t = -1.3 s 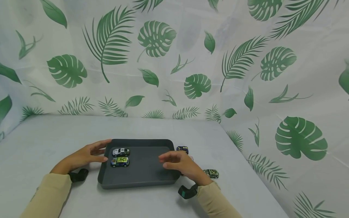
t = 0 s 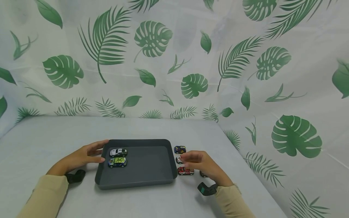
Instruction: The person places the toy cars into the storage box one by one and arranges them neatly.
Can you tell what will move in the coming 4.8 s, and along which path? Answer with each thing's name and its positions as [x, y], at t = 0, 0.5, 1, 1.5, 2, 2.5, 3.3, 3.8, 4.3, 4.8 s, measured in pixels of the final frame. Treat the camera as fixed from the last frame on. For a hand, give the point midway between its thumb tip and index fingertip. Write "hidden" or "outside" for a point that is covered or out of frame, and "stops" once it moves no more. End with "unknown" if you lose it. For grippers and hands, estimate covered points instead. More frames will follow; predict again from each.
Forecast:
green camouflage toy car: [203, 174] [203, 174] [203, 174] [203, 174] [208, 173] [208, 173] [204, 168] [198, 166] [193, 165] [187, 165]
right hand: [188, 160] [195, 162] [202, 164] [209, 166] [213, 171] [214, 173] [209, 168] [203, 166] [198, 165] [192, 164]

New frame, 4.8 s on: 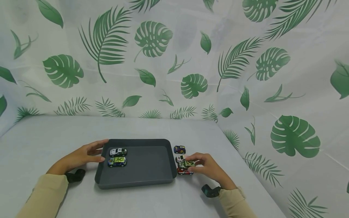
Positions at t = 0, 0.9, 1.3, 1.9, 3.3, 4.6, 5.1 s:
green camouflage toy car: [187, 164] [174, 163] [170, 162] [161, 162] [143, 166] [129, 169] [124, 170]
right hand: [192, 164] [180, 162] [175, 162] [167, 162] [149, 165] [134, 169] [130, 170]

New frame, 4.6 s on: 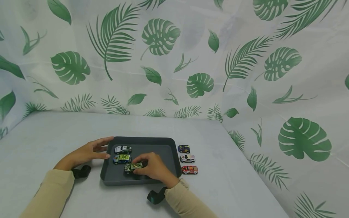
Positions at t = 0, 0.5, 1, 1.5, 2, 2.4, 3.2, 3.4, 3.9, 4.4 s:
green camouflage toy car: [134, 168] [129, 168] [125, 169] [122, 170] stops
right hand: [139, 168] [135, 168] [130, 169] [127, 169] [126, 169] [130, 167] [149, 159] [153, 156] [165, 150] [177, 148]

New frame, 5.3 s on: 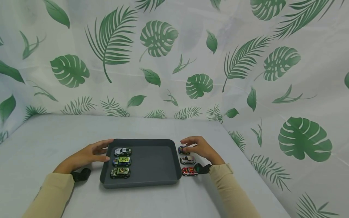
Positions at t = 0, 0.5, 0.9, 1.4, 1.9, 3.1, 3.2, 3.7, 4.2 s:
dark blue toy car: [184, 150] [184, 150] [184, 150] [184, 150] [185, 150] [180, 144] [178, 145] [171, 144] [161, 146]
right hand: [188, 145] [191, 146] [192, 147] [191, 150] [191, 149] [186, 143] [184, 143] [177, 143] [168, 144]

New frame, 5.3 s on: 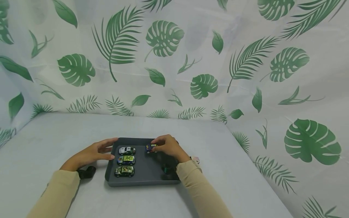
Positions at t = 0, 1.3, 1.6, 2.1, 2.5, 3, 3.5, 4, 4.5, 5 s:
right hand: [158, 146] [155, 148] [157, 147] [161, 147] [166, 148] [174, 149] [184, 148] [192, 148] [197, 152] [199, 157]

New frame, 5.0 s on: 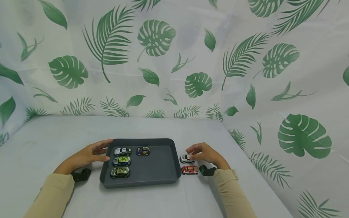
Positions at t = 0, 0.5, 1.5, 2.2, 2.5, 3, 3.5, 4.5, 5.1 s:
white and pink toy car: [188, 159] [188, 158] [188, 153] [183, 153] [179, 153] [170, 154] [164, 155] [152, 157] [147, 159]
right hand: [194, 155] [194, 158] [194, 153] [188, 152] [184, 153] [176, 154] [170, 154] [159, 156] [154, 157]

